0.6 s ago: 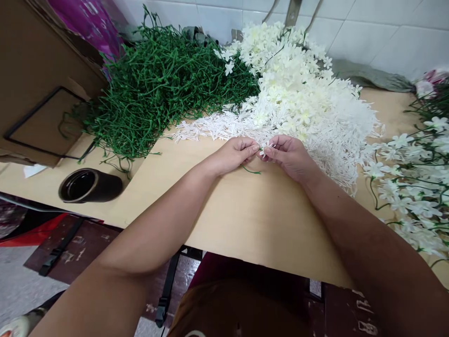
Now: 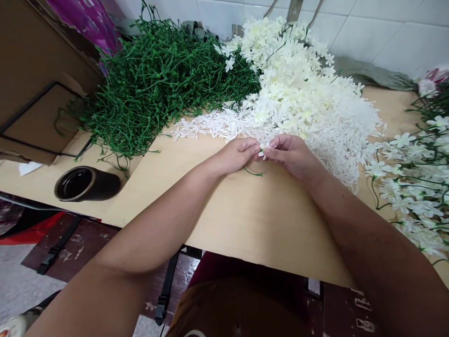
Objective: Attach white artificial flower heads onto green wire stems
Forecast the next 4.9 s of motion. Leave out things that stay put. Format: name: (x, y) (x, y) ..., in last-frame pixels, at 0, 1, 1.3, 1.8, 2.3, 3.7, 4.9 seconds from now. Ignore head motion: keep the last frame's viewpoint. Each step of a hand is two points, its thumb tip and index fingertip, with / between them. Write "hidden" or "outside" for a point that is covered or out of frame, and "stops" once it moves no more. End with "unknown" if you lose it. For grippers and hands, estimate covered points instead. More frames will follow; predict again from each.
forked green wire stem: (250, 171) (251, 176) (247, 176) (242, 176) (247, 175) (265, 203) (265, 203)
white artificial flower head: (263, 152) (262, 159) (259, 157) (264, 152) (260, 159) (273, 178) (273, 178)
left hand: (267, 147)/(255, 159) (279, 153)/(257, 164) (278, 154)/(257, 164) (277, 151)/(256, 163) (280, 153)/(256, 165) (271, 149)/(261, 157) (267, 144)/(268, 144)
right hand: (261, 156)/(271, 151) (256, 167)/(268, 158) (255, 165)/(266, 157) (263, 157)/(267, 152) (252, 166)/(263, 160) (287, 144)/(284, 146) (291, 133)/(287, 132)

